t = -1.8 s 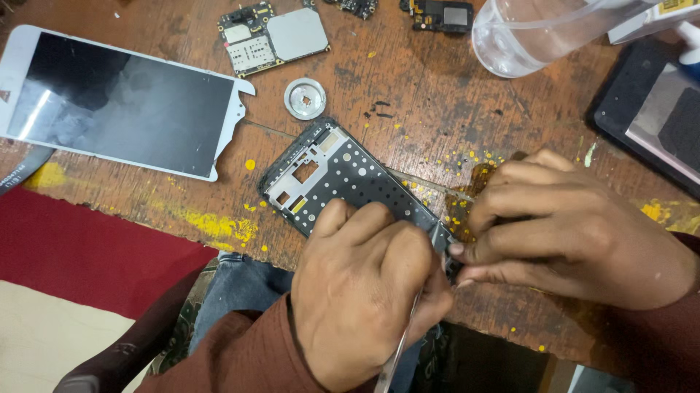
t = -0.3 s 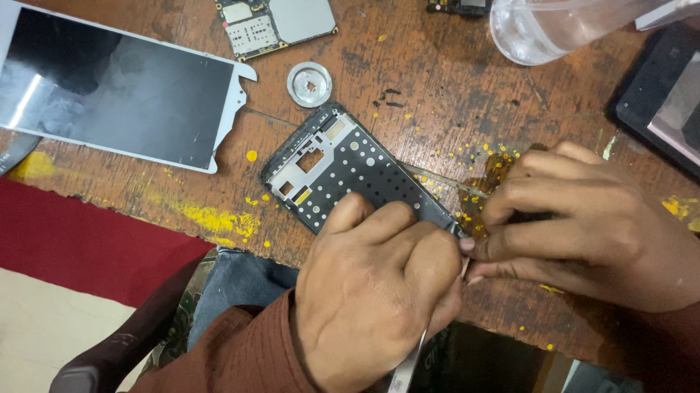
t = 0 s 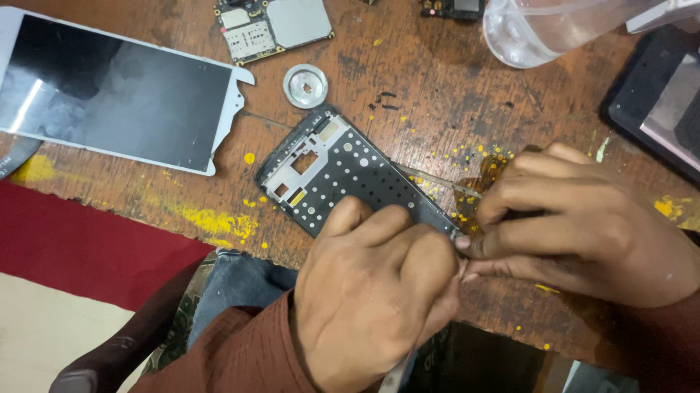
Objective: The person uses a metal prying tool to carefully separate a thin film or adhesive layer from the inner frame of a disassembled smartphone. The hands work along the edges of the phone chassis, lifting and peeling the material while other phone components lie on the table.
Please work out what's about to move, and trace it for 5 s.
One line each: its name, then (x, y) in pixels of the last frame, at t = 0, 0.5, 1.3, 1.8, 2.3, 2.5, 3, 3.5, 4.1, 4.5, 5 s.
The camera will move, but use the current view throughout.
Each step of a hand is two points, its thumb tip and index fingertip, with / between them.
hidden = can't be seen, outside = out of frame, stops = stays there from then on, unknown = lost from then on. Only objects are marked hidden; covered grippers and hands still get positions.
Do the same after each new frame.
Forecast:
metal tweezers: (413, 349) (425, 326) (424, 322) (414, 319) (398, 325) (385, 340) (392, 337) (394, 335) (387, 347) (396, 357) (394, 343)
black perforated phone inner frame: (361, 196) (358, 195) (357, 193) (355, 189) (381, 197) stops
left hand: (456, 289)/(437, 275) (452, 297)/(440, 269) (451, 291)/(443, 265) (442, 269)/(426, 257) (428, 287)/(416, 278) (432, 291)/(417, 286) (437, 297)/(435, 279) (438, 293)/(435, 278) (433, 286)/(422, 278) (437, 279)/(424, 277) (433, 284)/(417, 275)
right hand: (483, 287)/(490, 253) (481, 284)/(488, 253) (480, 281)/(485, 251) (481, 282)/(483, 251) (499, 310)/(514, 272) (491, 312)/(508, 274) (498, 315)/(513, 278) (490, 311)/(480, 269) (495, 314)/(479, 289) (497, 321)/(482, 294) (492, 322)/(481, 296)

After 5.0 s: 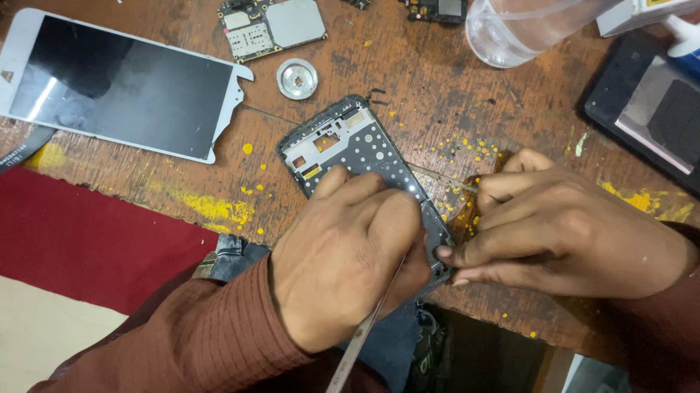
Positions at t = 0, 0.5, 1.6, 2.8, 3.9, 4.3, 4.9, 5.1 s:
left hand: (415, 257)/(399, 243) (422, 262)/(402, 245) (421, 266)/(402, 247) (420, 262)/(402, 246) (417, 261)/(403, 243) (422, 269)/(406, 255) (422, 267)/(410, 249) (423, 260)/(412, 248)

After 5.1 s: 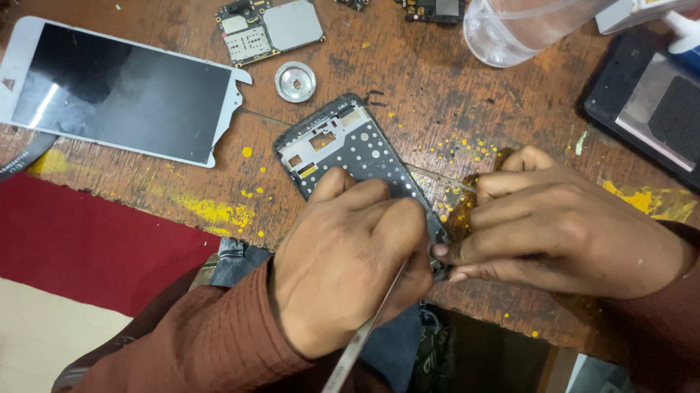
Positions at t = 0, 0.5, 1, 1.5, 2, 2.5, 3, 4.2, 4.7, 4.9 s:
metal tweezers: (380, 310) (383, 307) (381, 312) (381, 310) (358, 309) (356, 280) (354, 273) (351, 280) (411, 258) (413, 265)
left hand: (422, 263)/(410, 251) (423, 263)/(404, 251) (418, 266)/(398, 249) (418, 262)/(396, 248) (400, 260)/(381, 247) (390, 245)/(373, 237) (387, 243)/(370, 234) (401, 238)/(380, 235) (440, 234)/(425, 231) (440, 234)/(431, 225)
right hand: (471, 287)/(464, 264) (473, 282)/(466, 260) (482, 278)/(462, 267) (478, 281)/(462, 275) (427, 225)/(440, 181) (414, 195)/(433, 180) (428, 193)/(442, 178) (459, 166)/(472, 151) (515, 128)/(545, 120) (480, 210)/(492, 158)

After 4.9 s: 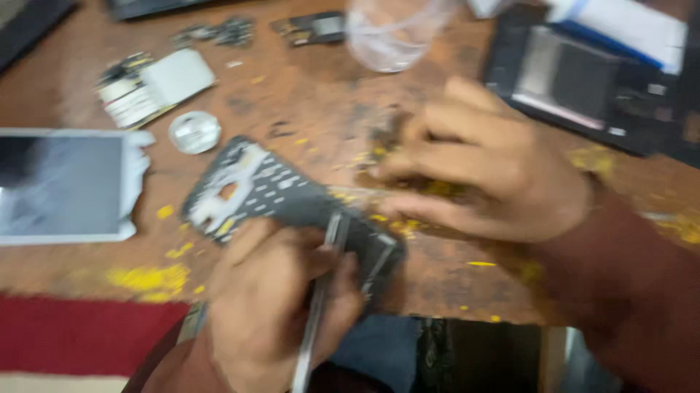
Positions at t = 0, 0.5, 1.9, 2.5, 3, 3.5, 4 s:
metal tweezers: (319, 300) (305, 335) (309, 326) (309, 338) (310, 325) (303, 345) (304, 348)
left hand: (346, 260)/(327, 257) (332, 303)/(306, 298) (339, 272)/(305, 275) (342, 306)/(313, 295) (338, 307)/(310, 289) (334, 287)/(304, 285) (338, 303)/(307, 299)
right hand: (386, 224)/(380, 175) (406, 287)/(346, 215) (400, 281)/(361, 226) (398, 286)/(337, 209) (397, 283)/(342, 211) (400, 286)/(347, 212) (401, 286)/(341, 211)

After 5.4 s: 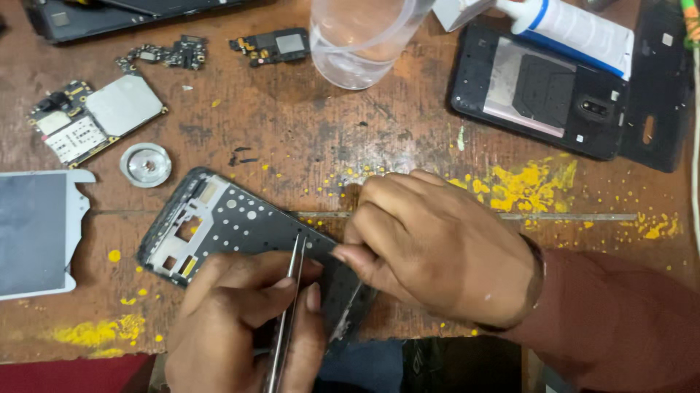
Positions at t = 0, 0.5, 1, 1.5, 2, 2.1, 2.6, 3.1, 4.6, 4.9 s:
metal tweezers: (287, 314) (221, 392) (201, 385) (226, 372) (237, 369) (229, 369) (234, 357) (244, 348) (251, 374) (248, 368)
black perforated phone inner frame: (260, 255) (246, 274) (241, 281) (240, 280) (238, 278) (237, 279) (234, 280) (231, 274) stops
left hand: (316, 277)/(282, 290) (270, 322)/(221, 364) (254, 310)/(211, 315) (266, 299)/(226, 307) (274, 311)/(233, 315) (272, 301)/(228, 307) (267, 296)/(227, 304) (273, 300)/(230, 311) (274, 296)/(234, 309) (279, 305)/(232, 314)
right hand: (344, 262)/(375, 245) (321, 262)/(311, 222) (335, 365)/(315, 293) (343, 358)/(310, 280) (335, 364)/(320, 300) (331, 363)/(318, 295) (338, 364)/(317, 293) (330, 361)/(306, 289) (329, 359)/(322, 301) (321, 362)/(315, 307)

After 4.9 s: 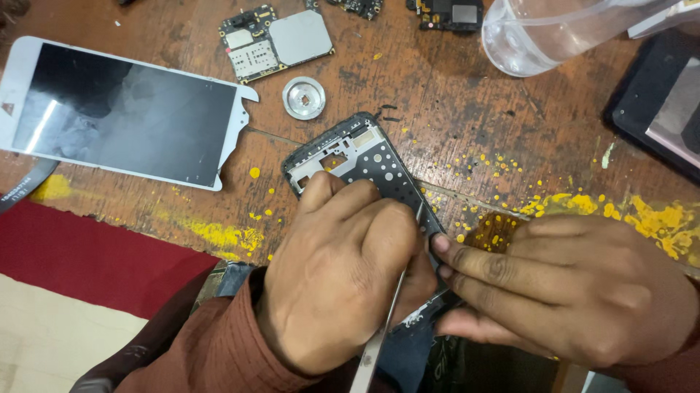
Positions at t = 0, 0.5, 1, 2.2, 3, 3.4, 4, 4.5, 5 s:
metal tweezers: (393, 306) (385, 312) (388, 311) (385, 317) (382, 306) (371, 311) (417, 266) (405, 227) (399, 219)
left hand: (423, 259)/(397, 250) (424, 264)/(400, 256) (426, 265)/(398, 253) (431, 246)/(396, 243) (423, 253)/(394, 241) (425, 273)/(399, 248) (443, 238)/(434, 226) (409, 233)/(400, 224) (411, 215)/(394, 219)
right hand: (447, 327)/(457, 272) (451, 332)/(464, 279) (446, 335)/(459, 269) (444, 335)/(458, 291) (442, 340)/(439, 278) (435, 326)/(442, 264) (483, 324)/(496, 264) unknown

